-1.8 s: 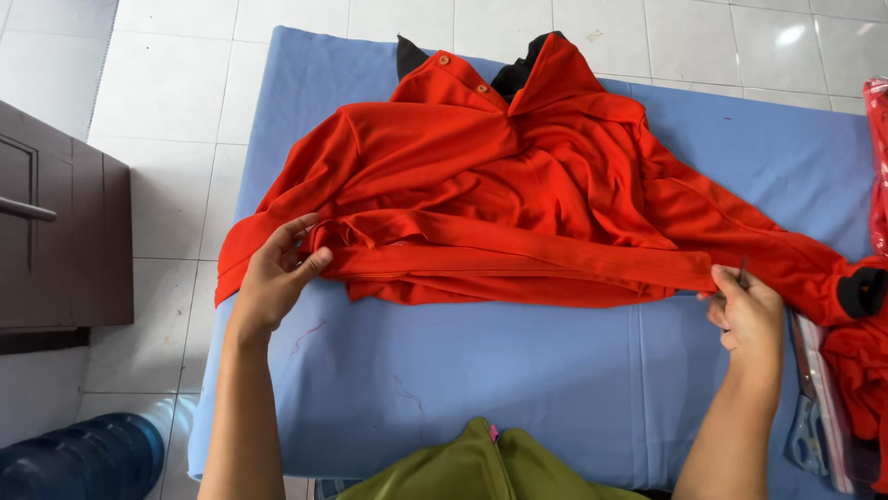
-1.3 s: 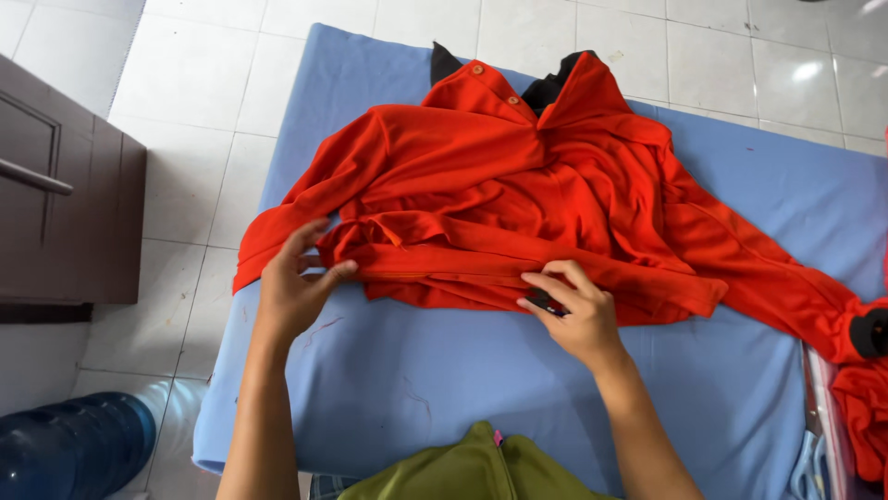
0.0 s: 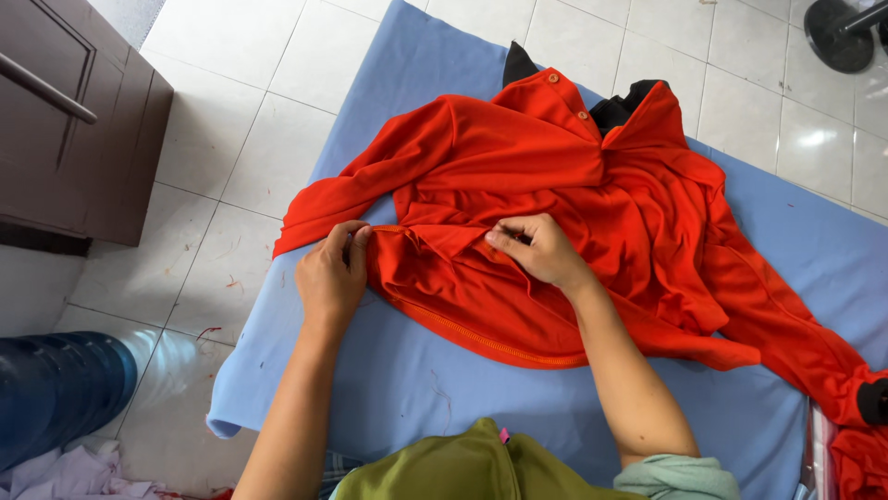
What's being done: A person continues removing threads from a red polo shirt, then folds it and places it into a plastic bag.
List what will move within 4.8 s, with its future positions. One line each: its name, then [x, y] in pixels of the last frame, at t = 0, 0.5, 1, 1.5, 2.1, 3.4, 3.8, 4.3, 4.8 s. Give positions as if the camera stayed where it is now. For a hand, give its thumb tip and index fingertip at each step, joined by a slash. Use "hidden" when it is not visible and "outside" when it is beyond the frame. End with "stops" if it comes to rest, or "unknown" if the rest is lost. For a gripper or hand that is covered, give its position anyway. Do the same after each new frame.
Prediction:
red long-sleeved polo shirt: [555, 229] [562, 224] [562, 219] [563, 208] [563, 219] stops
black thread snips: [516, 236] [520, 231] [530, 216] [529, 221] [544, 258] [498, 237] [497, 236] [493, 237] [497, 226]
left hand: [366, 235]/[364, 238] [447, 262]/[463, 231] [420, 208]/[422, 212] [421, 208]/[413, 191] [450, 246]/[456, 245] [400, 205]/[405, 204] [233, 195]/[200, 151] [436, 222]/[435, 218] [401, 205]/[408, 206]
right hand: [489, 244]/[493, 256] [501, 234]/[499, 242] [511, 220]/[506, 239] [497, 222]/[499, 222] [507, 258]/[505, 269] [482, 233]/[482, 226] stops

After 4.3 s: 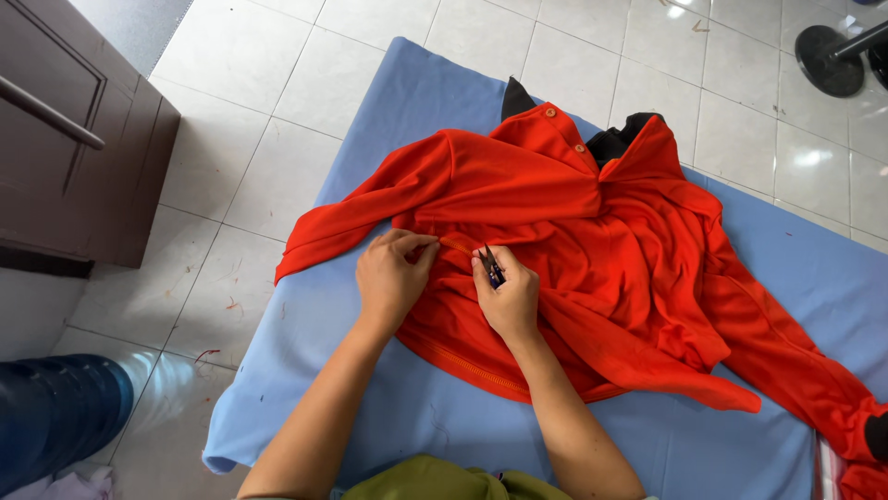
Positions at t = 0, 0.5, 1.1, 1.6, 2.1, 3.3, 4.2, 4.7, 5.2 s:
black thread snips: [493, 269] [497, 260] [436, 253] [436, 244] [468, 243] [440, 252] [443, 246] [446, 242] [469, 240]
left hand: [436, 254]/[435, 250] [402, 238]/[409, 238] [403, 231]/[411, 241] [407, 235]/[413, 249] [336, 209]/[344, 224] [422, 236]/[423, 237] [430, 240]/[428, 244] [437, 246]/[435, 246] [362, 231]/[374, 231]
right hand: [476, 266]/[476, 262] [479, 262]/[476, 261] [430, 262]/[435, 266] [431, 254]/[442, 265] [439, 251]/[451, 240] [434, 260]/[440, 262] [438, 258]/[444, 256] [454, 252]/[448, 249] [460, 242]/[461, 250]

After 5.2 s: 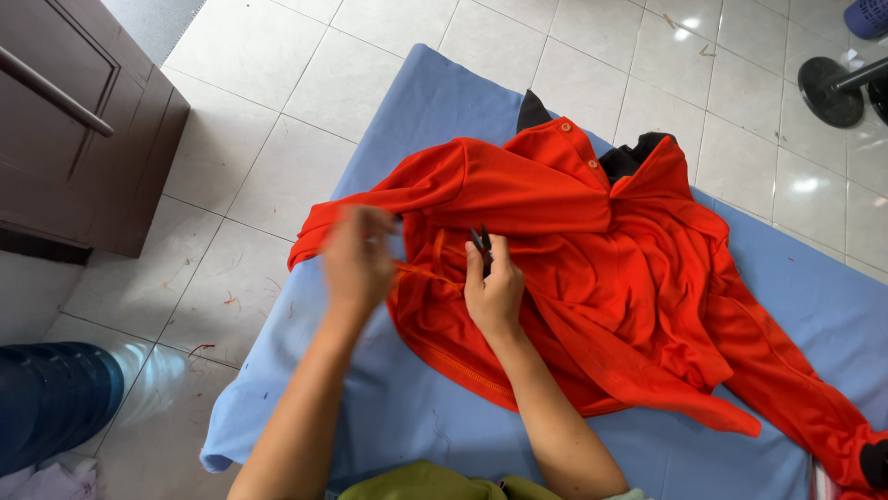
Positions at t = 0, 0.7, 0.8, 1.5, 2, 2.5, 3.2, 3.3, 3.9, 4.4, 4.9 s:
black thread snips: [483, 249] [498, 246] [497, 247] [524, 246] [503, 262] [494, 264] [461, 267] [461, 266] [478, 263] [498, 257] [481, 311]
left hand: [378, 233]/[391, 234] [382, 217]/[385, 217] [354, 206]/[358, 204] [428, 279]/[430, 252] [438, 302]/[442, 259] [446, 257]/[447, 261] [440, 257]/[440, 263] [443, 259]/[444, 263] [386, 229]/[405, 237] [287, 215]/[250, 193] [404, 322]/[405, 325]
right hand: [474, 250]/[474, 257] [479, 252]/[481, 257] [481, 250]/[480, 256] [497, 241]/[500, 241] [464, 272]/[476, 268] [463, 283]/[470, 274] [455, 279]/[459, 288] [455, 279]/[460, 286] [465, 267]/[470, 278] [474, 266]/[477, 267] [451, 316]/[454, 314]

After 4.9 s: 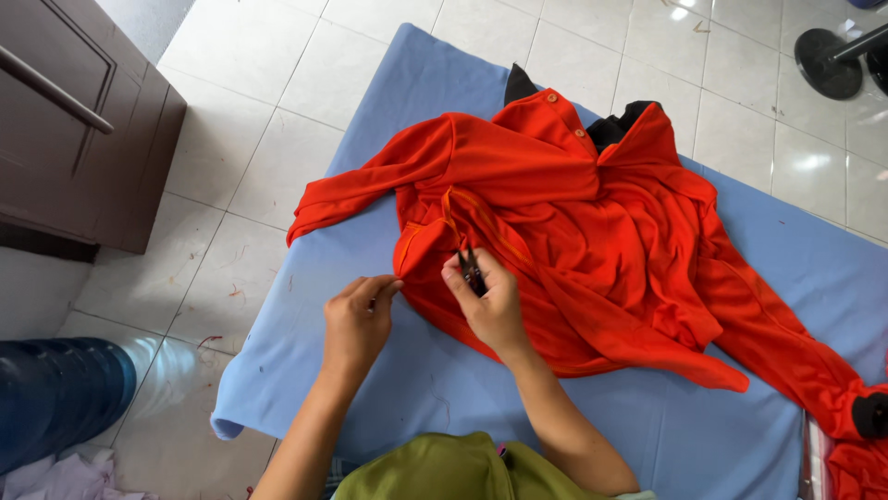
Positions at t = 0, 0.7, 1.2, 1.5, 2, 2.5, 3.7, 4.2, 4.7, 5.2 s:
red long-sleeved polo shirt: [559, 236] [557, 233] [557, 233] [562, 237] [522, 212] [536, 231] [559, 221] [564, 244] [556, 262] [538, 253]
black thread snips: [472, 272] [521, 315] [684, 375] [773, 408] [743, 369] hidden hidden [625, 388] [587, 410] [499, 324]
left hand: [399, 288]/[400, 290] [4, 424]/outside [443, 308]/[452, 290] [536, 278]/[538, 272] [318, 192]/[322, 187] [477, 364]/[493, 323] [500, 279]/[510, 269] [395, 210]/[413, 200] [415, 285]/[403, 274] [420, 322]/[424, 322]
right hand: [444, 278]/[446, 276] [506, 313]/[484, 327] [717, 421]/[769, 408] [749, 379]/[735, 381] [708, 345]/[704, 344] [580, 337]/[582, 332] [582, 335]/[590, 338] [593, 387]/[599, 384] [545, 400]/[541, 396] [464, 327]/[466, 336]

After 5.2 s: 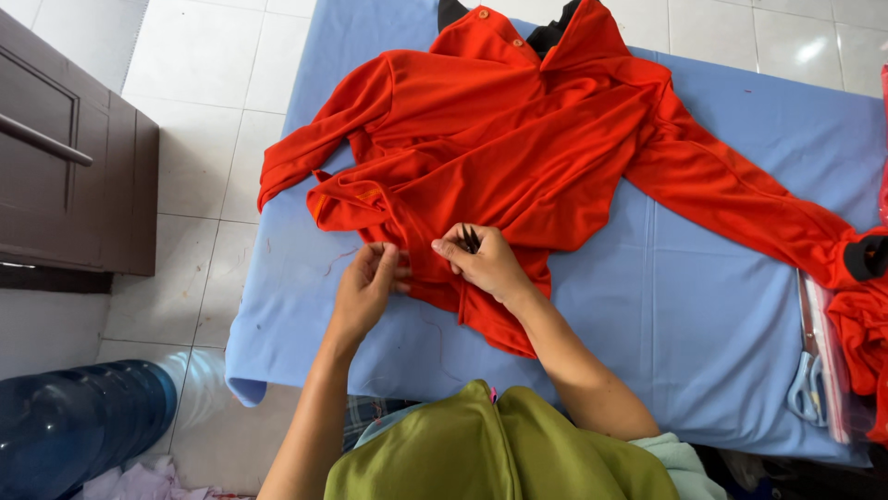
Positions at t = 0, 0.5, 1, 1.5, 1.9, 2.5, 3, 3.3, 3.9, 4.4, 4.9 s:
black thread snips: [470, 240] [475, 255] [428, 293] [421, 295] [419, 298] [485, 271] [485, 262] [492, 259] [490, 262] [490, 261] [496, 256]
left hand: [394, 254]/[402, 256] [404, 307]/[407, 307] [402, 306]/[403, 308] [404, 310]/[407, 312] [406, 311]/[409, 314] [289, 325]/[309, 332] [430, 308]/[429, 300] [432, 287]/[426, 284] [371, 288]/[377, 295] [220, 338]/[227, 348] [429, 300]/[429, 293]
right hand: [438, 250]/[441, 258] [444, 267]/[443, 263] [432, 307]/[427, 292] [428, 307]/[428, 303] [430, 302]/[424, 301] [463, 277]/[463, 277] [465, 275]/[463, 272] [472, 272]/[471, 269] [467, 275]/[467, 274] [472, 273]/[472, 278] [479, 270]/[476, 266]

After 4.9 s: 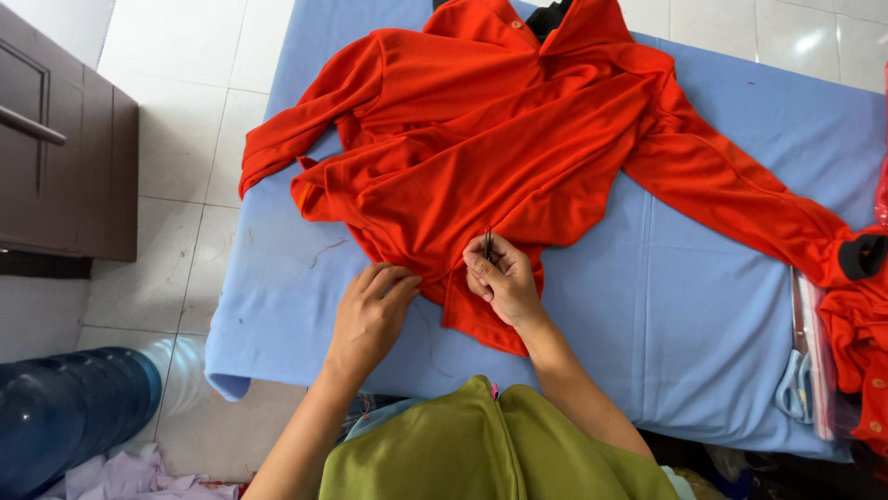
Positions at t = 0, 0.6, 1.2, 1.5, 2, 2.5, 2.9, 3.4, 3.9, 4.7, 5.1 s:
black thread snips: [488, 249] [463, 277] [464, 276] [436, 278] [430, 277] [501, 255] [515, 337] [513, 304] [514, 304] [509, 299] [507, 301]
left hand: [418, 294]/[418, 287] [401, 270]/[408, 264] [418, 274]/[418, 275] [410, 269]/[410, 276] [407, 266]/[407, 278] [370, 261]/[377, 268] [128, 341]/[127, 343] [463, 314]/[459, 299] [484, 306]/[483, 286] [487, 314]/[484, 300] [487, 315]/[486, 303]
right hand: [470, 263]/[468, 259] [432, 281]/[430, 271] [436, 286]/[440, 285] [431, 291]/[440, 293] [432, 291]/[443, 291] [485, 260]/[483, 267] [482, 354]/[486, 322] [485, 305]/[480, 307] [490, 305]/[484, 311] stops

